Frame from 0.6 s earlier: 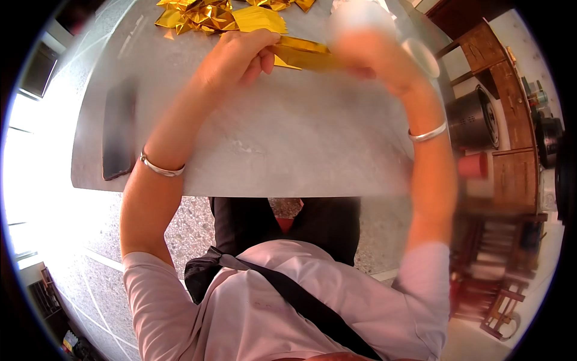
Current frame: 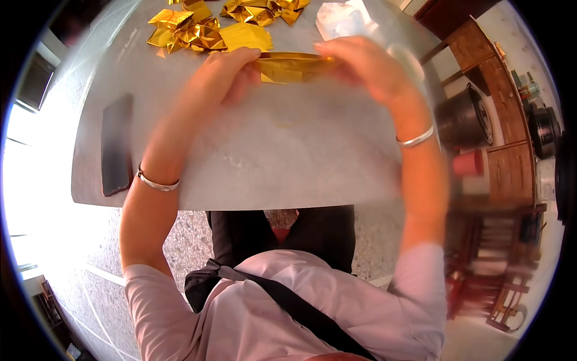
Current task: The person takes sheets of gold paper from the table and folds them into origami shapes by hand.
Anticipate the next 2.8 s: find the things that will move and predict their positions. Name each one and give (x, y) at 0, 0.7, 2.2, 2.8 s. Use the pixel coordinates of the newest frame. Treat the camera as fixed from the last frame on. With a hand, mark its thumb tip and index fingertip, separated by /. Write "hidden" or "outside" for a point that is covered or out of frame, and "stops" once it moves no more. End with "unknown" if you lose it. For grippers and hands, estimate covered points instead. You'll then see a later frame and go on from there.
gold paper sheet: (292, 66) (296, 47) (283, 41) (278, 42)
left hand: (254, 52)/(251, 82) (260, 54)/(263, 75) (253, 49)/(246, 62) (249, 50)/(238, 60)
right hand: (320, 43)/(323, 66) (329, 26)/(338, 46) (320, 39)/(319, 30) (311, 44)/(324, 56)

